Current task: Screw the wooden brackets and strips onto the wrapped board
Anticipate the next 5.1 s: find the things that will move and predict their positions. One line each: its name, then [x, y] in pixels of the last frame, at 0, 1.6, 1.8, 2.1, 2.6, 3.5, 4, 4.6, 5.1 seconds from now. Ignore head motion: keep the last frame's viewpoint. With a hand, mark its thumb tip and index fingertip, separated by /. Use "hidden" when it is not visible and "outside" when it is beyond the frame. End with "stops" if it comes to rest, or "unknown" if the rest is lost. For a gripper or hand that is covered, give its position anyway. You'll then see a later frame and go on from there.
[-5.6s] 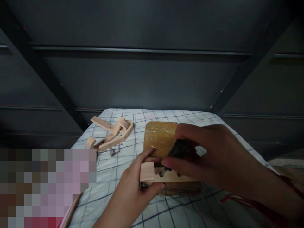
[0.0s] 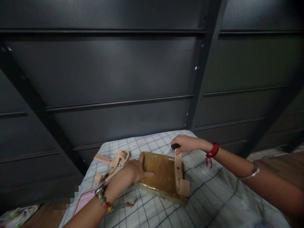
black-handled screwdriver: [175, 146] [123, 158] [124, 168] [126, 170] stops
plastic-wrapped brown board: [162, 177] [153, 182] stops
curved wooden hook bracket: [179, 171] [170, 174] stops
curved wooden hook bracket: [120, 166] [120, 166] [118, 172] [119, 171] [115, 163] [119, 160] [127, 162] [144, 164] [162, 172]
right hand: [177, 154]/[177, 153] [123, 164]/[123, 160] [122, 172]/[120, 167] [123, 170]/[123, 166] [120, 166]/[119, 163] [126, 166]/[124, 162] [139, 178]/[138, 174] [152, 175]/[151, 172] [172, 183]/[167, 179]

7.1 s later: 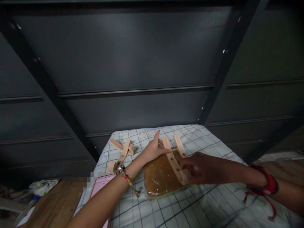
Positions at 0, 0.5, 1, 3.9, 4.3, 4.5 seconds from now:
plastic-wrapped brown board: [168, 174] [168, 174] [169, 174] [175, 181] stops
curved wooden hook bracket: [175, 164] [175, 164] [175, 164] [168, 158] stops
left hand: [171, 152]/[160, 130] [154, 159]/[154, 143] [150, 163]/[152, 152] [120, 170]/[122, 169] [109, 175]/[113, 171] [111, 173]/[113, 171]
right hand: [193, 181]/[183, 175] [186, 175]/[181, 168] [174, 155]/[177, 155] [140, 148]/[143, 147] [129, 173]/[128, 168] [127, 175]/[127, 169]

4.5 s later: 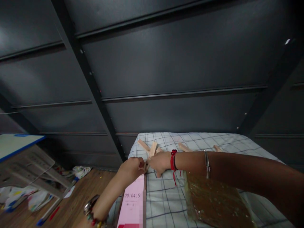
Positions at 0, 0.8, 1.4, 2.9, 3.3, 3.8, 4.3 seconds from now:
black-handled screwdriver: [166, 164] [166, 164] [166, 164] [174, 117] [194, 142] [220, 152] [270, 197]
plastic-wrapped brown board: [218, 196] [218, 196] [218, 196] [218, 196] [212, 190] [197, 174] [199, 174]
left hand: [143, 171]/[144, 169] [145, 171]/[146, 169] [155, 162]/[155, 166] [181, 202]/[170, 172] [188, 208]/[181, 172] [170, 162]/[168, 153] [185, 147]/[181, 137]
right hand: [157, 176]/[155, 170] [155, 178]/[154, 172] [159, 160]/[159, 157] [172, 119]/[172, 119] [192, 146]/[188, 144] [212, 155]/[210, 157] [260, 196]/[255, 194]

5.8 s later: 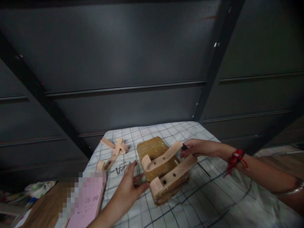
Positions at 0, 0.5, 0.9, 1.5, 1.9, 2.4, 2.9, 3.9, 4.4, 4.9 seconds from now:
black-handled screwdriver: [191, 155] [174, 114] [175, 116] [168, 133] [167, 135] [165, 136] [165, 137] [164, 140] [165, 142] [165, 137]
small metal screw: hidden [150, 130] [156, 137] [164, 154] stops
left hand: [146, 178]/[138, 159] [149, 134]/[149, 129] [157, 140]/[157, 142] [165, 158]/[166, 157] [164, 159]/[166, 158] [164, 159]/[165, 158] [166, 159]/[166, 157] [167, 160]/[166, 157] [166, 158]/[164, 158] [166, 157]/[166, 156]
right hand: [182, 153]/[183, 154] [169, 110]/[170, 102] [176, 112]/[178, 107] [170, 132]/[166, 128] [167, 134]/[162, 131] [165, 136]/[161, 134] [164, 135]/[160, 135] [167, 139]/[159, 139] [160, 149]/[159, 143] [158, 140]/[162, 138]

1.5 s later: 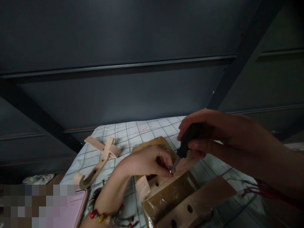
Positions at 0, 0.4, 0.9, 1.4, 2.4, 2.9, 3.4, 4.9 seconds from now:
black-handled screwdriver: [185, 144] [181, 148] [179, 152] [178, 154] [177, 160] [178, 166] [177, 152] [178, 161]
curved wooden hook bracket: [167, 177] [167, 177] [167, 177] [167, 177] [168, 180] [167, 182] stops
left hand: [173, 179]/[174, 177] [171, 180]/[173, 178] [171, 179]/[173, 176] [174, 179]/[174, 175] [175, 181]/[173, 175] [175, 179]/[172, 177] [175, 177]/[174, 173] [177, 186]/[175, 170]
right hand: [187, 143]/[180, 134] [181, 146]/[172, 139] [179, 150]/[169, 146] [176, 148]/[168, 147] [181, 157]/[166, 158] [168, 182]/[166, 167] [163, 158]/[171, 153] [163, 177]/[160, 158]

